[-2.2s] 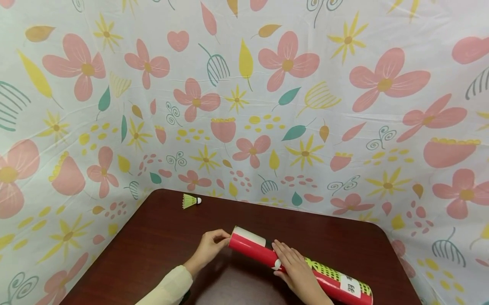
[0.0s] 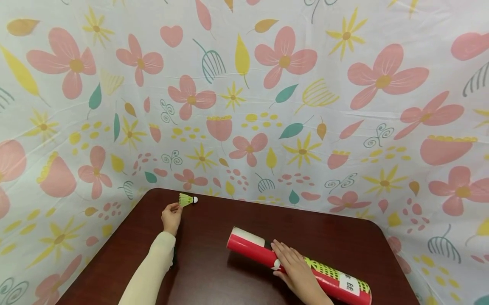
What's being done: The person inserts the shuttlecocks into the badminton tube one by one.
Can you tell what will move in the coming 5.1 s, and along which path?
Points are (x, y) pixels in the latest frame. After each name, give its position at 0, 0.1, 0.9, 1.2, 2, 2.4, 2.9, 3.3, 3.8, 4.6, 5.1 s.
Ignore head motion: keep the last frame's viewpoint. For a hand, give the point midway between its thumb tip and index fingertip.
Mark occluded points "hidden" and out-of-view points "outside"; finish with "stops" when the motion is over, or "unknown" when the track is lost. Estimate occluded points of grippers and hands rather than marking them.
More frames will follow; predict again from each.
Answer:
yellow-green shuttlecock: (187, 200) (187, 200) (187, 203) (189, 206) (192, 208) (198, 209) (204, 214) (210, 217) (218, 221) (227, 228) (227, 230)
left hand: (188, 205) (187, 204) (191, 206) (190, 208) (191, 210) (196, 211) (202, 217) (208, 221) (215, 226) (229, 234) (230, 236)

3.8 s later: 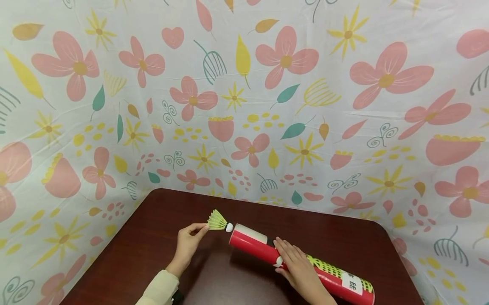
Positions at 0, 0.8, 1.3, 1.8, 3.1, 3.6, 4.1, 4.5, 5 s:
yellow-green shuttlecock: (219, 222) (228, 229) (229, 231) (229, 232) hidden hidden hidden hidden hidden
left hand: (216, 226) (231, 235) (231, 237) (233, 239) (236, 239) (225, 234) (222, 235) (222, 236) (223, 239)
right hand: (282, 256) (281, 256) (280, 257) (280, 258) (279, 257) (282, 252) stops

